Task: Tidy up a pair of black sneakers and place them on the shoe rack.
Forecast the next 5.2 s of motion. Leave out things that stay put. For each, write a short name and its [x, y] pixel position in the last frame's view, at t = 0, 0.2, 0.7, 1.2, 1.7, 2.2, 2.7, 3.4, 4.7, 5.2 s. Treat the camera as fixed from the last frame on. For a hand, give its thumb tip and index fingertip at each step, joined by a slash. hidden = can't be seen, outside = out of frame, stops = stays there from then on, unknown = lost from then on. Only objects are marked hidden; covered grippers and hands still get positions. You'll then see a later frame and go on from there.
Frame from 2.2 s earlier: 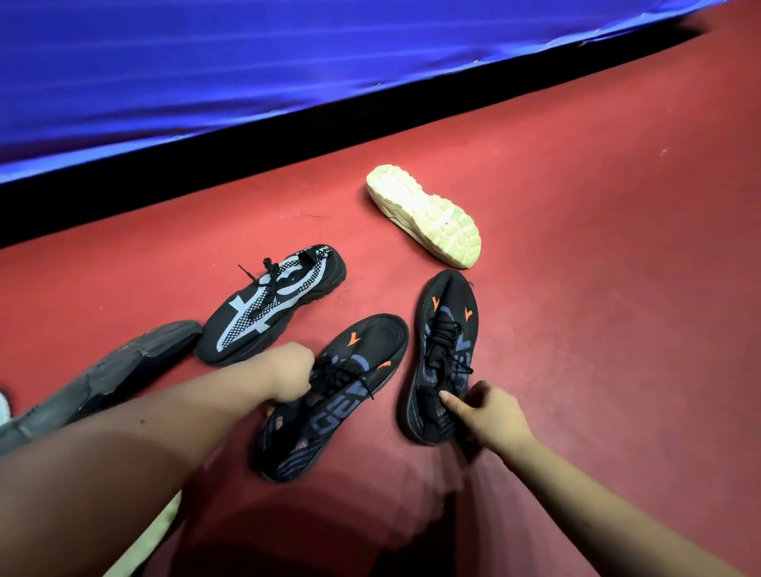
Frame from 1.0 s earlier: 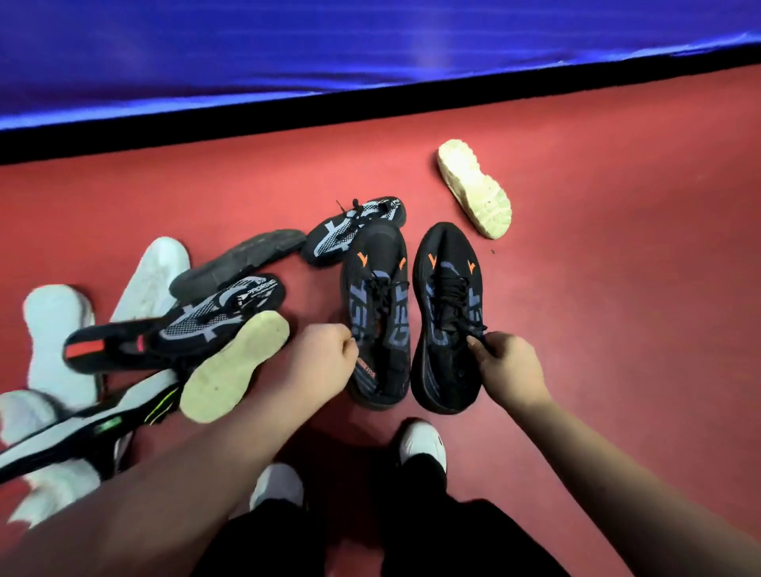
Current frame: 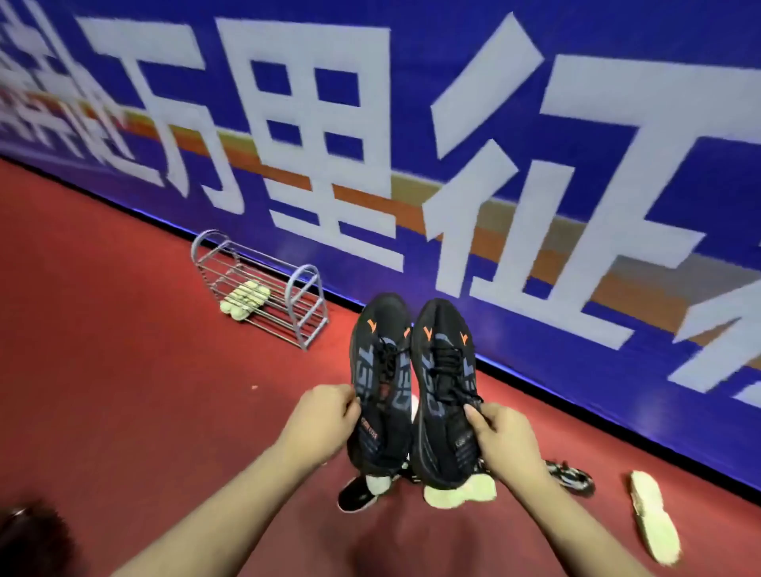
black sneaker with orange logos: [382, 383] [252, 346] [131, 319] [83, 266] [90, 234] [141, 249] [171, 292] [222, 315] [251, 307] [251, 308]
black sneaker with orange logos: [446, 393] [314, 344] [183, 309] [119, 260] [94, 222] [142, 237] [171, 291] [223, 315] [253, 309] [252, 309]
left hand: [355, 392]/[350, 403] [217, 360]/[215, 373] [98, 326]/[100, 338] [60, 272]/[60, 280] [73, 231]/[70, 238] [133, 252]/[131, 260] [160, 308]/[155, 309] [213, 317]/[209, 319] [233, 316]/[232, 322] unknown
right hand: [467, 406]/[474, 432] [335, 355]/[343, 378] [204, 311]/[209, 321] [142, 264]/[143, 264] [116, 237]/[107, 238] [160, 263]/[153, 264] [184, 321]/[177, 321] [234, 328]/[231, 332] [257, 322]/[250, 327] [257, 322]/[250, 326]

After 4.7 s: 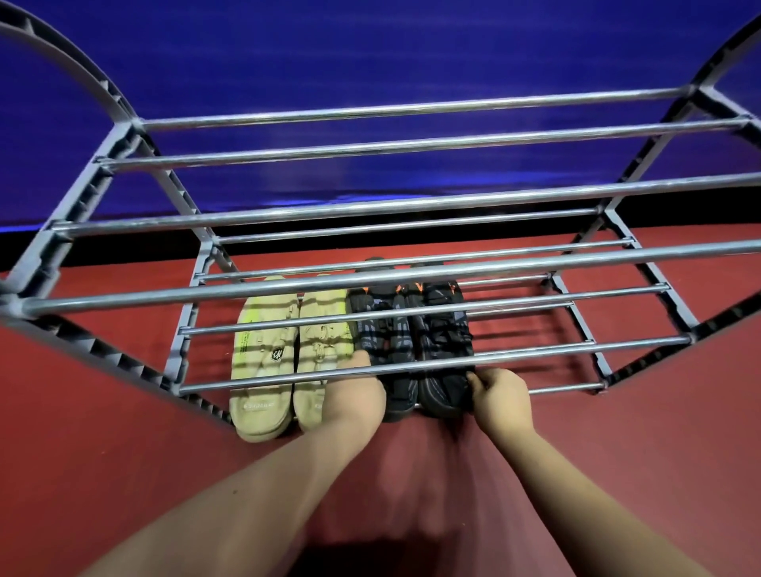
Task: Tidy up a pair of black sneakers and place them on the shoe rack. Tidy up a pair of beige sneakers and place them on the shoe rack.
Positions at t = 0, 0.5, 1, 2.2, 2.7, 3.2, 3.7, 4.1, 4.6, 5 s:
black sneaker with orange logos: [383, 339] [386, 343] [389, 347] [541, 280] [541, 280] hidden hidden hidden hidden hidden
black sneaker with orange logos: [440, 339] [442, 341] [445, 344] [423, 327] stops

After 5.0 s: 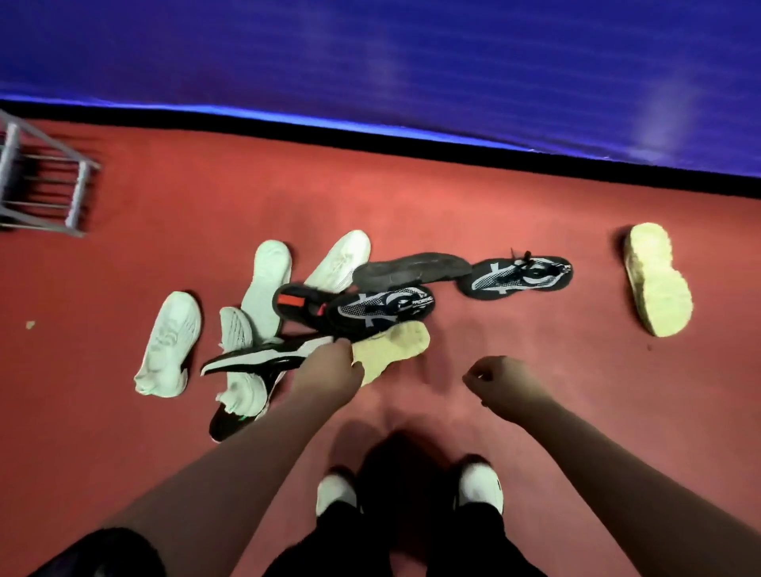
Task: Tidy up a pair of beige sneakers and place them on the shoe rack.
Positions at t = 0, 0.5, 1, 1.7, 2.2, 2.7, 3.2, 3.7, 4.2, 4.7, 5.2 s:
beige mesh sneaker: [383, 350] [375, 359] [401, 353] [440, 311] [411, 310] stops
beige mesh sneaker: [656, 280] [656, 280] [656, 280] [656, 280] [656, 280] [656, 280] [651, 274] [655, 270] [609, 273] [475, 321] [479, 320]
left hand: [357, 361]/[347, 359] [346, 324]/[344, 318] [340, 280]/[337, 281] [414, 302]/[411, 311] [389, 309]/[391, 322] [488, 293]/[477, 297] [546, 302]/[535, 304] [523, 306]/[512, 307] [477, 295]/[466, 298] [406, 295]/[396, 300] [415, 319]/[395, 330]
right hand: [464, 379]/[466, 386] [401, 365]/[394, 324] [430, 370]/[425, 347] [457, 329]/[418, 345] [454, 325]/[458, 332] [559, 295]/[562, 308] [624, 318]/[684, 307] [635, 304]/[683, 303] [597, 293]/[610, 284] [488, 250]/[507, 265] [480, 302]/[493, 320]

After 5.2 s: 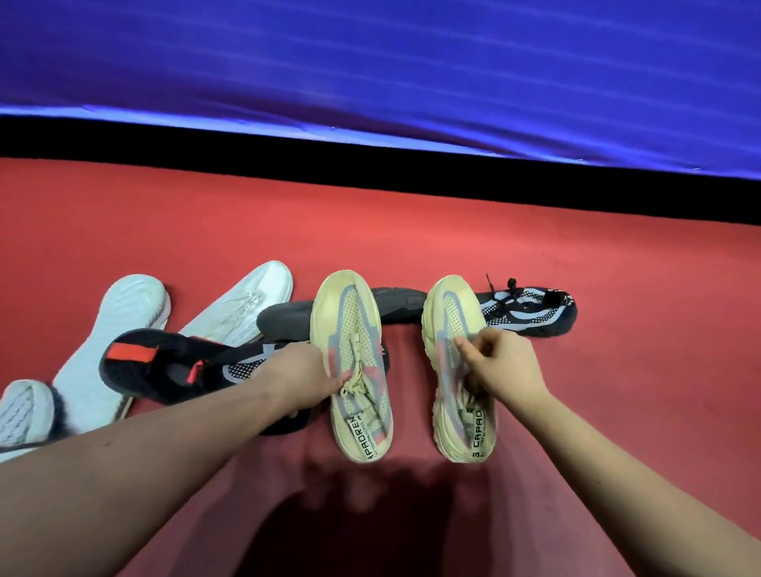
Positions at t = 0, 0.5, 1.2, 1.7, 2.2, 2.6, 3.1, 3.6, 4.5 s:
beige mesh sneaker: [352, 364] [349, 361] [345, 352] [345, 352] [345, 352] [350, 361] [336, 379] outside hidden
beige mesh sneaker: [459, 368] [452, 356] [453, 364] [448, 368] [440, 372] [441, 372] [441, 383] [310, 509] hidden
left hand: [352, 373]/[317, 394] [325, 377]/[317, 395] [416, 364]/[394, 387] [426, 368]/[423, 384] [409, 379]/[412, 394] [323, 369]/[296, 386] [324, 402]/[312, 434] outside unknown
right hand: [457, 338]/[481, 364] [377, 373]/[396, 385] [475, 364]/[499, 377] [474, 377]/[483, 394] [464, 382]/[471, 399] [456, 393]/[470, 411] [471, 409]/[483, 428] outside unknown

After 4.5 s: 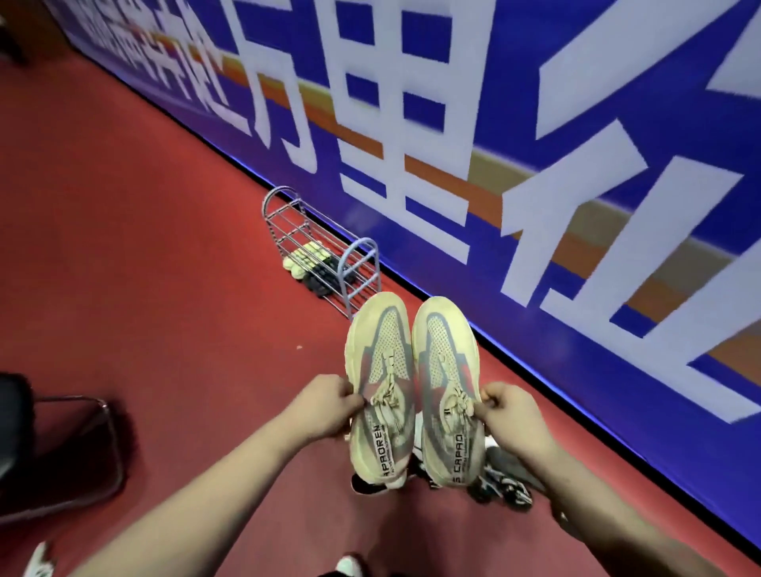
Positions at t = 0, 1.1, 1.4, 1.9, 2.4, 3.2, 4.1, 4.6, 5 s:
beige mesh sneaker: [380, 388] [204, 208] [189, 179] [218, 210] [269, 288] [308, 309] [319, 292] [332, 278] [332, 278]
beige mesh sneaker: [448, 391] [255, 233] [234, 204] [234, 232] [280, 306] [322, 324] [338, 312] [354, 291] [358, 294]
left hand: [356, 400]/[346, 422] [188, 210]/[178, 217] [178, 183]/[166, 185] [216, 212]/[201, 210] [267, 288]/[261, 290] [293, 317]/[290, 314] [307, 302]/[310, 299] [324, 291]/[327, 291] [327, 285]/[326, 286]
right hand: [473, 407]/[489, 418] [252, 234]/[256, 235] [232, 202]/[229, 200] [228, 231]/[224, 233] [280, 306]/[276, 307] [311, 331]/[312, 328] [319, 318]/[323, 320] [340, 304]/[342, 302] [338, 306]/[337, 309]

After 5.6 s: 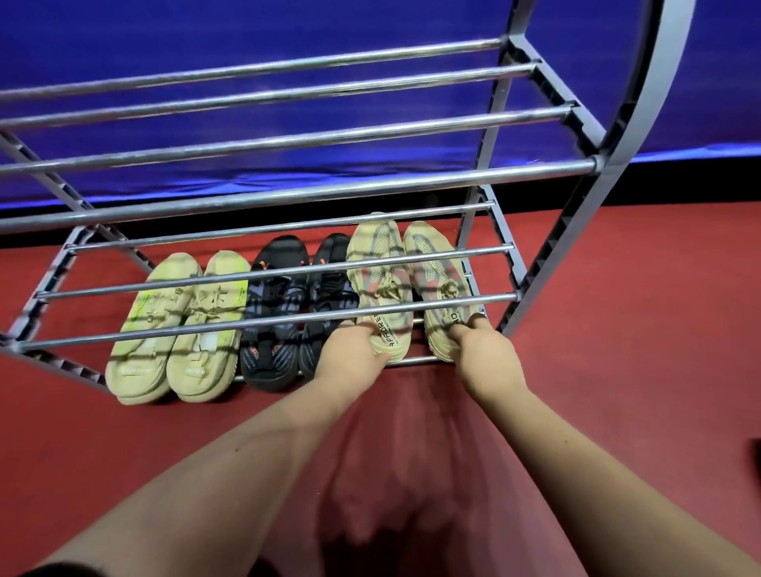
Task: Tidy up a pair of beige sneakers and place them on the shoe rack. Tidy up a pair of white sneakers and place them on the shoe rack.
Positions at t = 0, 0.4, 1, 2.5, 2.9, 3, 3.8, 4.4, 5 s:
beige mesh sneaker: [380, 287] [382, 293] [394, 301] [415, 324] stops
beige mesh sneaker: [440, 289] [449, 306] stops
white knit sneaker with green accents: outside outside outside outside outside outside outside outside [648, 473]
left hand: [387, 350]/[377, 327] [377, 347]/[381, 344] [383, 357]/[388, 356] outside outside outside outside outside outside/[721, 532]
right hand: [465, 343]/[450, 334] [461, 366]/[445, 353] [470, 371]/[456, 358] outside outside outside outside outside outside

